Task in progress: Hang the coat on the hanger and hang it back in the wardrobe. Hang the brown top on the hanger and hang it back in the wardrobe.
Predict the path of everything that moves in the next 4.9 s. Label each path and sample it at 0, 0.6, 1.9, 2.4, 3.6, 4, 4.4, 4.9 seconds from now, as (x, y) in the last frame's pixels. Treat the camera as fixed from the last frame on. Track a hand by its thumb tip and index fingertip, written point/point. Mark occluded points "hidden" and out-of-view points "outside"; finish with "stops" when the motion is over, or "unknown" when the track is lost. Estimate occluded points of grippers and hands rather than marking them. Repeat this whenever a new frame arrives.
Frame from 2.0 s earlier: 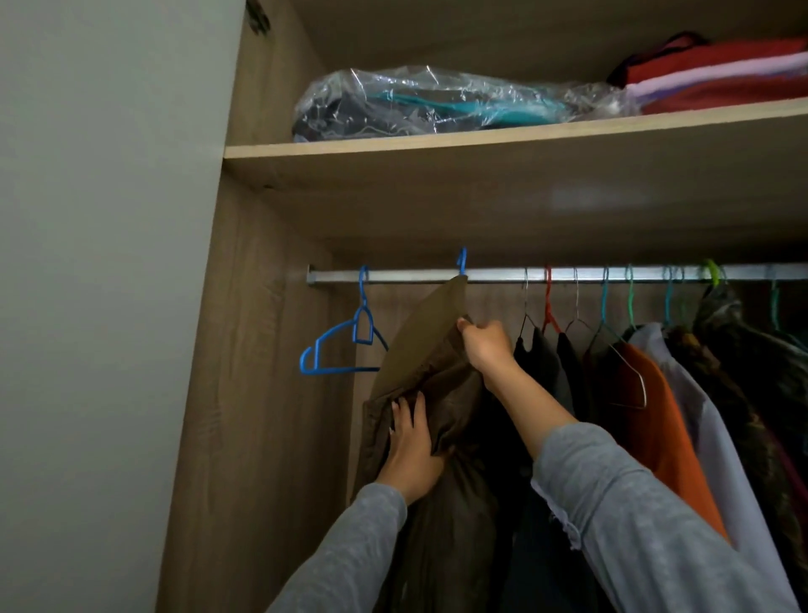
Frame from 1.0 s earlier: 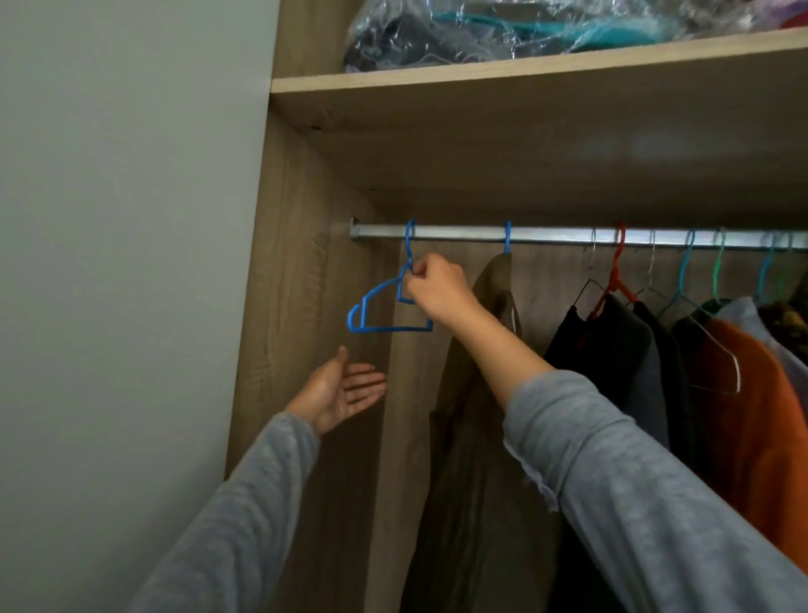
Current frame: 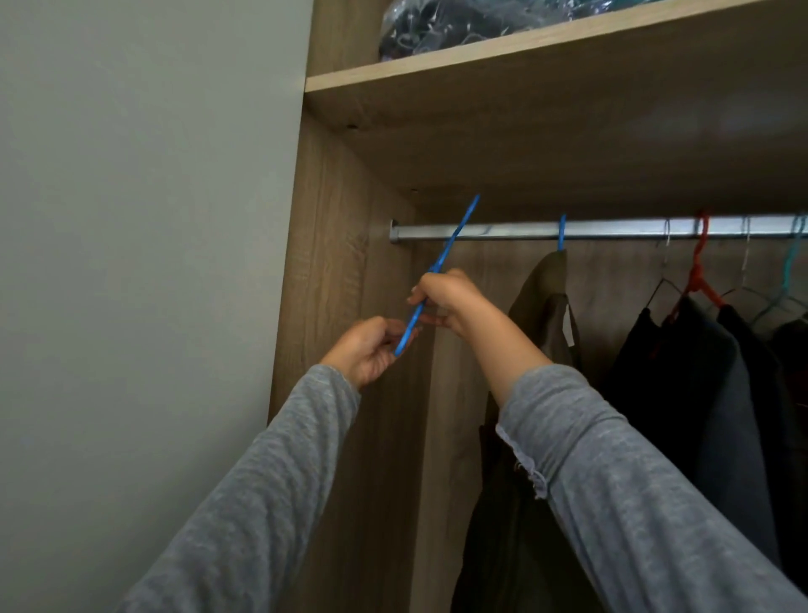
blue plastic hanger: (427, 284) (422, 371) hidden hidden hidden hidden hidden hidden
left hand: (400, 338)/(415, 328) (391, 451)/(405, 444) unknown
right hand: (413, 303)/(413, 289) (432, 380)/(413, 382) unknown

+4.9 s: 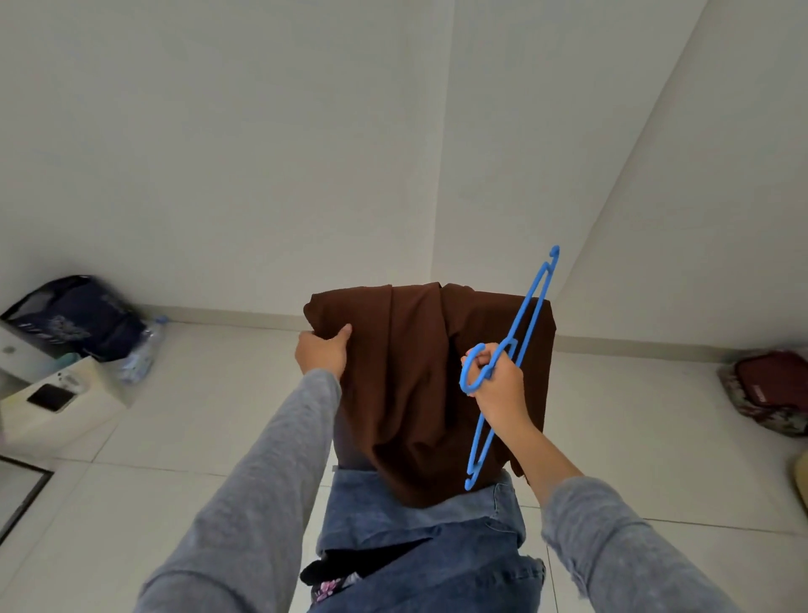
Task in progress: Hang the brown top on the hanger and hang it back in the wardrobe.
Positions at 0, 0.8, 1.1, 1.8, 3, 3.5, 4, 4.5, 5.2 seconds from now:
blue plastic hanger: (505, 354) (433, 400) (506, 403) (512, 568) (291, 298) (478, 366) (332, 463) (417, 415) (335, 457)
brown long-sleeved top: (417, 386) (372, 436) (368, 510) outside outside outside (122, 592) (108, 567) outside
left hand: (348, 324)/(327, 340) (337, 383)/(340, 374) (363, 393)/(370, 328) (395, 148)/(436, 147) (228, 402)/(254, 236) (219, 210)/(246, 193) outside outside (283, 396)/(300, 372)
right hand: (465, 356)/(473, 362) (400, 395)/(404, 399) (466, 407)/(462, 404) (409, 452)/(424, 412) (223, 290)/(207, 312) (447, 252)/(395, 292) (207, 443)/(253, 422) (358, 329)/(377, 377) (282, 368)/(297, 402)

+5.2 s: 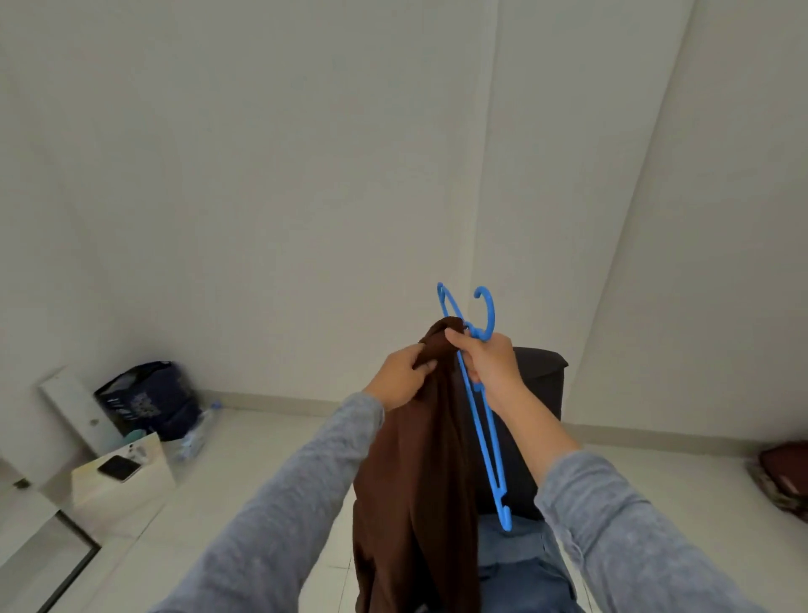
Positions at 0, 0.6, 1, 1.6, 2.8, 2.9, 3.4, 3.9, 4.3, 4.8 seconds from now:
blue plastic hanger: (473, 373) (463, 338) (424, 267) (474, 238) (413, 337) (413, 333) (395, 330) (406, 325) (387, 319) (400, 334)
brown long-sleeved top: (414, 480) (344, 436) (335, 424) (334, 396) (333, 428) (335, 427) (325, 407) (307, 396) (303, 392) (319, 404)
left hand: (431, 362)/(434, 355) (370, 271)/(367, 287) (344, 266)/(342, 287) (355, 218)/(359, 240) (240, 256)/(247, 280) (242, 250)/(250, 274) (280, 181)/(284, 215) (258, 176)/(271, 201) (279, 144)/(296, 176) (239, 200)/(244, 223)
right hand: (449, 330)/(456, 345) (480, 291)/(462, 317) (461, 233)/(444, 261) (515, 225)/(495, 258) (452, 318)/(459, 357) (452, 315)/(459, 354) (423, 310)/(416, 314) (439, 316)/(429, 310) (419, 318)/(410, 309) (429, 347)/(426, 341)

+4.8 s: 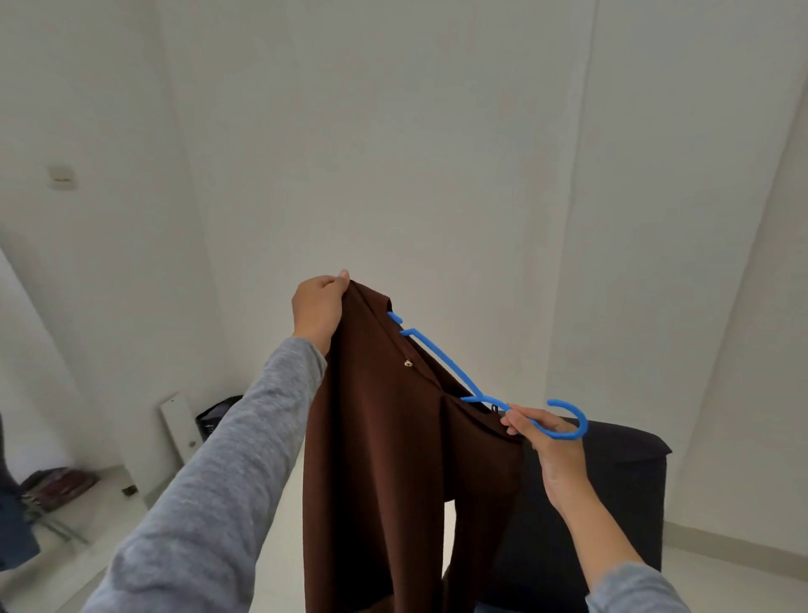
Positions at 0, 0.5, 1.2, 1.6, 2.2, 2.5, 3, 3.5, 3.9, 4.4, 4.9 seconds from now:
blue plastic hanger: (480, 399) (507, 406) (547, 434) (745, 396) hidden hidden hidden hidden hidden hidden hidden
brown long-sleeved top: (398, 461) (444, 510) (496, 568) (604, 580) hidden hidden hidden hidden hidden hidden hidden
left hand: (346, 270)/(348, 289) (386, 326)/(384, 349) (492, 410)/(492, 414) (626, 354)/(610, 353) unknown
right hand: (509, 416)/(506, 410) (520, 371)/(513, 383) (548, 387)/(555, 405) (761, 337)/(772, 344) unknown

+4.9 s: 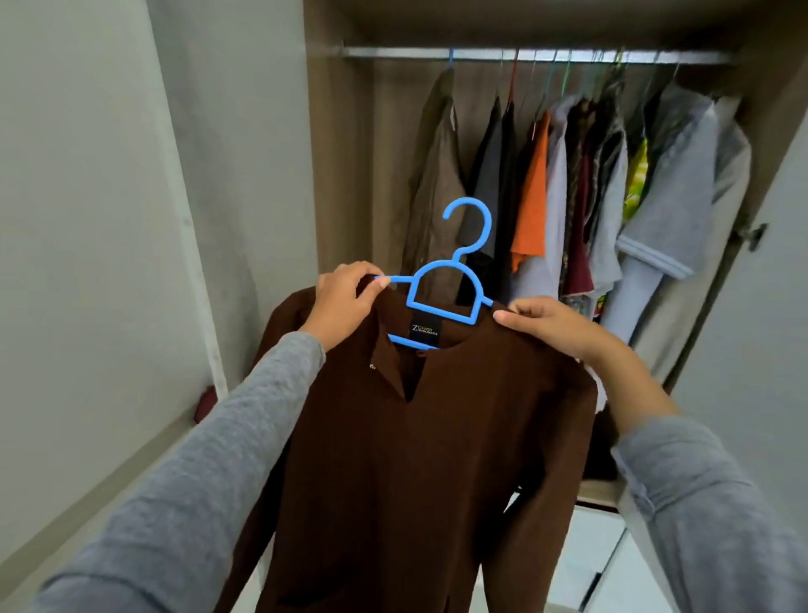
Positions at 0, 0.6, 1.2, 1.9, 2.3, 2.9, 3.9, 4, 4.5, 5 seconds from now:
blue plastic hanger: (444, 294) (430, 220) (411, 128) (392, 77) (394, 89) stops
brown long-sleeved top: (404, 468) (452, 347) (399, 272) (392, 185) (396, 185) (403, 194) (404, 227) stops
mirrored wardrobe door: (757, 341) (757, 341) (757, 341) (757, 341) (757, 341) (757, 341) (757, 341) (757, 341) (757, 341) outside
left hand: (383, 275)/(385, 278) (462, 319)/(417, 276) (422, 242)/(398, 223) (399, 170)/(395, 158) (404, 180)/(403, 169) (418, 195)/(414, 199) (614, 320)/(619, 320) (667, 339)/(676, 339) outside outside
right hand: (490, 312)/(513, 330) (443, 229)/(447, 248) (411, 141)/(406, 159) (391, 87)/(391, 92) (394, 100)/(393, 106) (412, 157)/(417, 147) (674, 284)/(671, 280) (760, 307)/(750, 299) outside outside

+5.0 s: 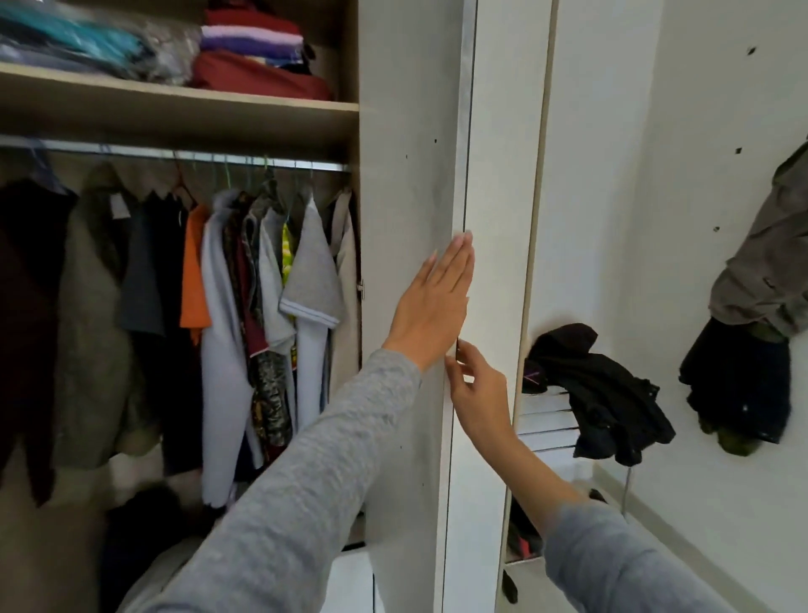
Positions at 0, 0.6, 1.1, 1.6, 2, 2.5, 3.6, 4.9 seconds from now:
mirrored wardrobe door: (410, 316) (306, 316) (262, 281) (259, 263) (264, 265) (264, 260) (244, 269) (244, 269)
left hand: (462, 289)/(466, 239) (245, 294)/(237, 241) (169, 284)/(172, 256) (177, 281)/(172, 248) (192, 286)/(189, 261) (199, 289)/(195, 265) outside outside
right hand: (449, 354)/(447, 340) (258, 385)/(253, 343) (216, 333)/(225, 291) (222, 289)/(231, 258) (228, 289)/(238, 260) (233, 291)/(244, 264) (63, 336)/(62, 289) outside

